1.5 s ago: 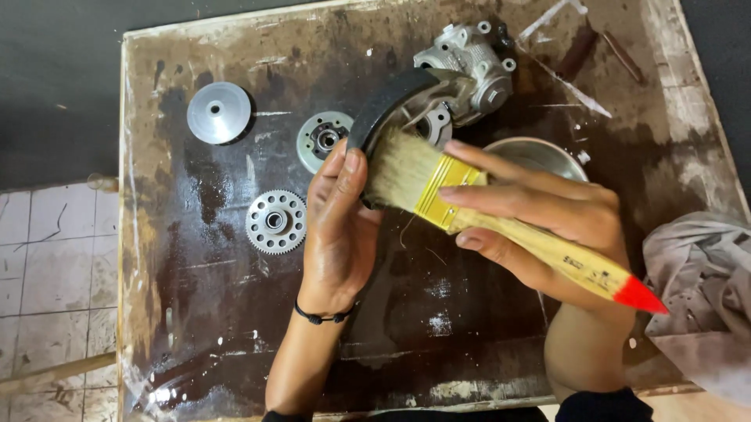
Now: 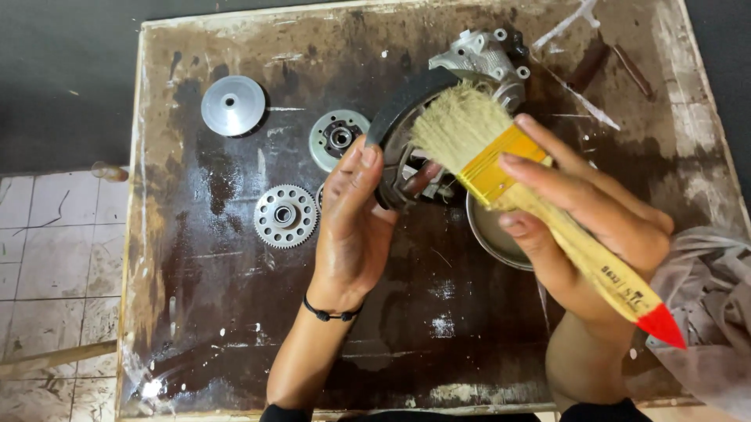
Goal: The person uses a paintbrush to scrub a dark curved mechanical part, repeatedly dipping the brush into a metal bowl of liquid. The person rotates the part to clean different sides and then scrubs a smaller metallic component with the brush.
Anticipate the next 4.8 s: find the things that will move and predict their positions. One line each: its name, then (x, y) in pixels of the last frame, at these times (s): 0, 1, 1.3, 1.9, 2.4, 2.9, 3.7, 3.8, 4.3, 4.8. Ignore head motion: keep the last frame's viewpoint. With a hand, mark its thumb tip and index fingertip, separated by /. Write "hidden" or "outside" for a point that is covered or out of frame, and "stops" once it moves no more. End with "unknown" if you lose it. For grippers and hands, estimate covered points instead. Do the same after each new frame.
paintbrush with red-tipped wooden handle: (499, 170) (484, 155) (454, 196) (457, 186) (484, 163) (495, 170) (486, 183) (469, 212) (489, 197) (491, 202)
dark curved brake shoe: (401, 114) (402, 109) (401, 111) (405, 110) (404, 109) (416, 116) (417, 112) (418, 116) stops
left hand: (371, 152)/(394, 134) (377, 149)/(394, 142) (372, 150)/(387, 140) (380, 149)/(389, 144) (380, 149)/(396, 138) (389, 154)/(407, 136) (396, 150)/(412, 134) (394, 149)/(417, 132) (389, 155)/(412, 133) (390, 162)/(408, 138)
right hand: (508, 204)/(518, 165) (476, 195)/(490, 161) (456, 249)/(453, 205) (460, 235)/(462, 201) (485, 209)/(493, 175) (495, 220)/(498, 181) (498, 229)/(499, 196) (483, 265)/(474, 228) (502, 251)/(495, 206) (501, 260)/(496, 215)

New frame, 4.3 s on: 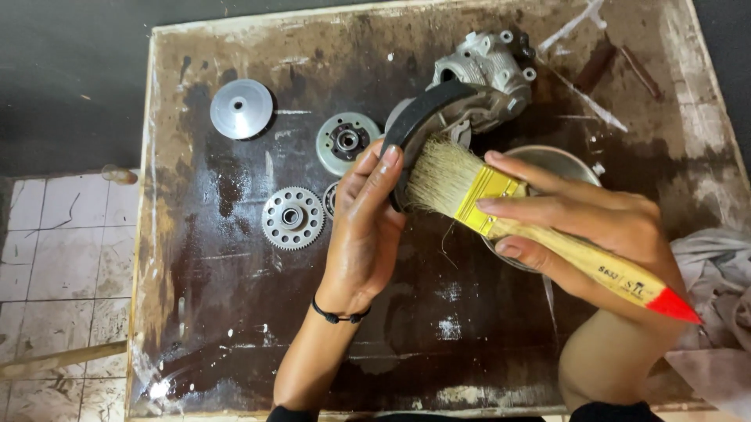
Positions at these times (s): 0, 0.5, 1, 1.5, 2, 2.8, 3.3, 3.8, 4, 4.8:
paintbrush with red-tipped wooden handle: (490, 197) (493, 202) (510, 176) (512, 166) (479, 207) (497, 178) (470, 204) (479, 184) (476, 196) (471, 193)
dark curved brake shoe: (418, 117) (419, 120) (412, 106) (411, 112) (416, 119) (410, 116) (412, 102) (406, 96) (408, 113) (409, 112)
left hand: (390, 155)/(413, 133) (392, 163)/(409, 139) (383, 154)/(400, 130) (381, 155)/(409, 141) (385, 161)/(409, 149) (379, 160)/(393, 152) (381, 146)/(407, 131) (374, 145)/(387, 150) (378, 154)/(401, 143) (375, 154)/(393, 162)
right hand: (504, 251)/(497, 206) (503, 260)/(497, 215) (519, 222)/(521, 192) (512, 219)/(523, 179) (498, 252)/(497, 229) (508, 220)/(510, 193) (491, 256)/(484, 218) (490, 237)/(485, 192) (488, 248)/(480, 202) (483, 248)/(477, 202)

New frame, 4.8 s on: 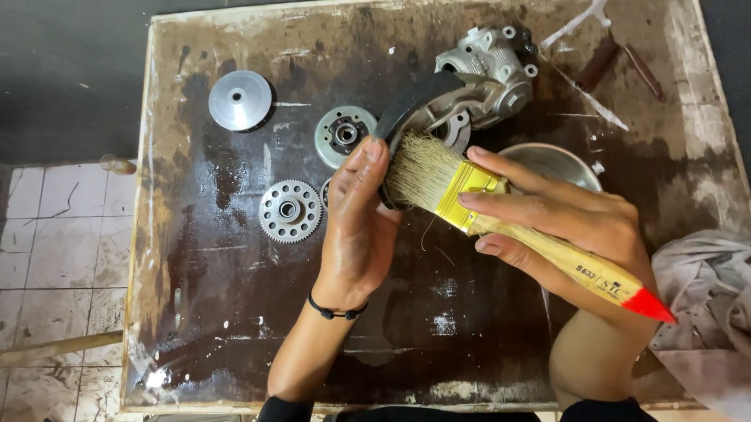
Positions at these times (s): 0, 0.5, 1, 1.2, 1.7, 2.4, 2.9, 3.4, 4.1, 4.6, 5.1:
paintbrush with red-tipped wooden handle: (469, 191) (466, 188) (483, 184) (485, 185) (472, 202) (468, 197) (512, 171) (479, 204) (458, 185) (513, 173) (458, 187)
dark curved brake shoe: (408, 109) (400, 104) (417, 116) (418, 111) (416, 113) (412, 106) (426, 115) (422, 112) (396, 91) (379, 101) (399, 96)
left hand: (374, 150)/(392, 159) (369, 150)/(384, 143) (388, 151)/(409, 138) (390, 150)/(411, 135) (387, 151)/(405, 141) (380, 151)/(388, 165) (397, 153)/(418, 150) (390, 150)/(415, 133) (358, 145)/(374, 121) (352, 141)/(369, 129) (369, 142)/(388, 131)
right hand: (481, 246)/(475, 199) (477, 229)/(481, 205) (486, 237)/(486, 188) (492, 237)/(492, 192) (487, 252)/(482, 215) (480, 245)/(477, 206) (526, 223)/(529, 179) (496, 260)/(486, 209) (462, 228)/(470, 198) (522, 224)/(532, 179) (471, 238)/(469, 182)

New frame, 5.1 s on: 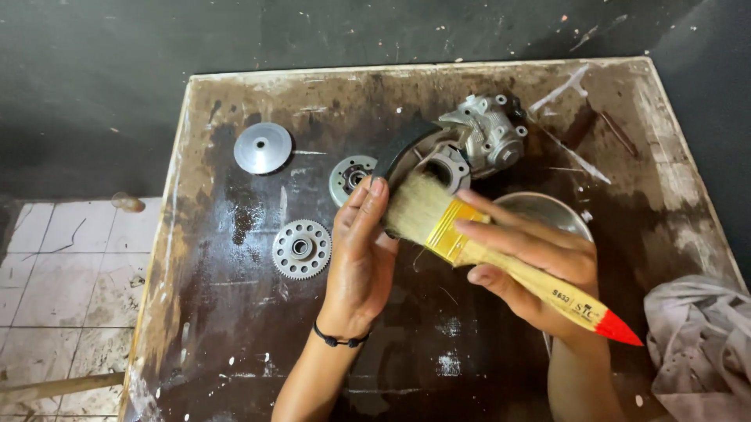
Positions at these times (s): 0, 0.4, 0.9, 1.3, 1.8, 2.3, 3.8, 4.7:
paintbrush with red-tipped wooden handle: (456, 229) (489, 182) (480, 204) (489, 201) (477, 212) (491, 207) (457, 242) (502, 194)
left hand: (378, 187)/(395, 179) (381, 185)/(399, 176) (381, 188)/(402, 176) (382, 190)/(403, 174) (388, 193)/(405, 184) (389, 197)/(407, 181) (382, 190)/(397, 179) (393, 193)/(408, 188)
right hand: (469, 275)/(466, 225) (495, 212)/(504, 174) (489, 232)/(494, 194) (506, 232)/(508, 205) (486, 248)/(490, 208) (500, 243)/(505, 208) (463, 285)/(461, 245) (507, 226)/(511, 201)

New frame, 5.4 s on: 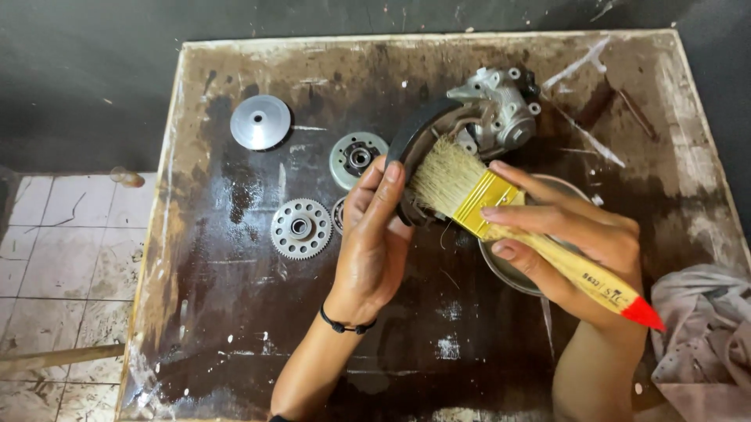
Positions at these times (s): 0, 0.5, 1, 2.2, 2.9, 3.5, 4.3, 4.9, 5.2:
paintbrush with red-tipped wooden handle: (488, 203) (485, 199) (485, 204) (486, 206) (519, 164) (508, 174) (465, 243) (471, 216) (486, 213)
dark curved brake shoe: (414, 134) (413, 129) (417, 131) (415, 133) (413, 137) (406, 127) (436, 138) (426, 135) (428, 137)
left hand: (392, 170)/(412, 159) (390, 166)/(407, 152) (392, 167)/(415, 152) (392, 167)/(415, 152) (392, 170)/(408, 152) (383, 166)/(409, 141) (400, 164)/(422, 158) (393, 167)/(415, 159) (399, 170)/(422, 163)
right hand: (493, 246)/(496, 213) (492, 243)/(493, 210) (490, 248)/(492, 216) (489, 250)/(491, 214) (522, 197)/(528, 166) (517, 209)/(524, 188) (481, 293)/(465, 272) (483, 253)/(485, 233) (501, 250)/(504, 230)

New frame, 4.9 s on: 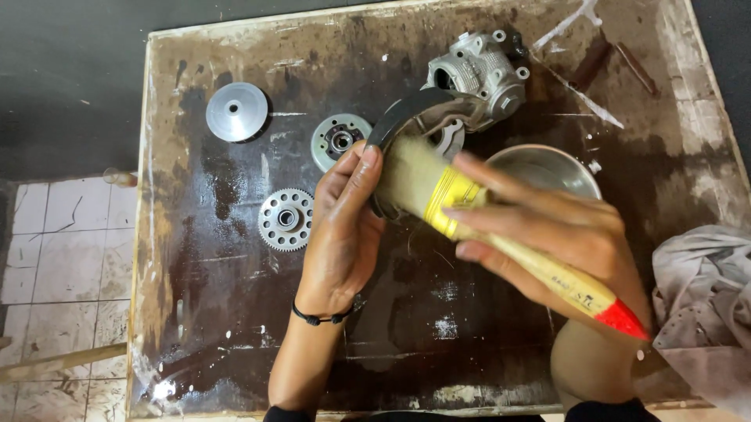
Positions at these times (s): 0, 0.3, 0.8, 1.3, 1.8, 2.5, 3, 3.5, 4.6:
paintbrush with red-tipped wooden handle: (455, 202) (470, 198) (474, 200) (461, 233) (499, 193) (490, 194) (510, 196) (472, 242) (454, 220)
dark curved brake shoe: (401, 118) (404, 120) (403, 123) (412, 128) (420, 125) (411, 113) (416, 123) (428, 135) (401, 118)
left hand: (368, 154)/(393, 145) (375, 158)/(399, 148) (365, 167)/(393, 152) (384, 175)/(400, 138) (389, 176)/(410, 144) (385, 173)/(402, 154) (391, 181)/(399, 143) (398, 190)/(409, 170) (375, 162)/(401, 129)
right hand: (469, 240)/(470, 219) (488, 237)/(489, 215) (495, 244)/(496, 211) (499, 273)/(475, 260) (555, 217)/(534, 185) (543, 246)/(533, 225) (569, 231)/(552, 201) (509, 280)/(482, 261) (467, 262)/(444, 237)

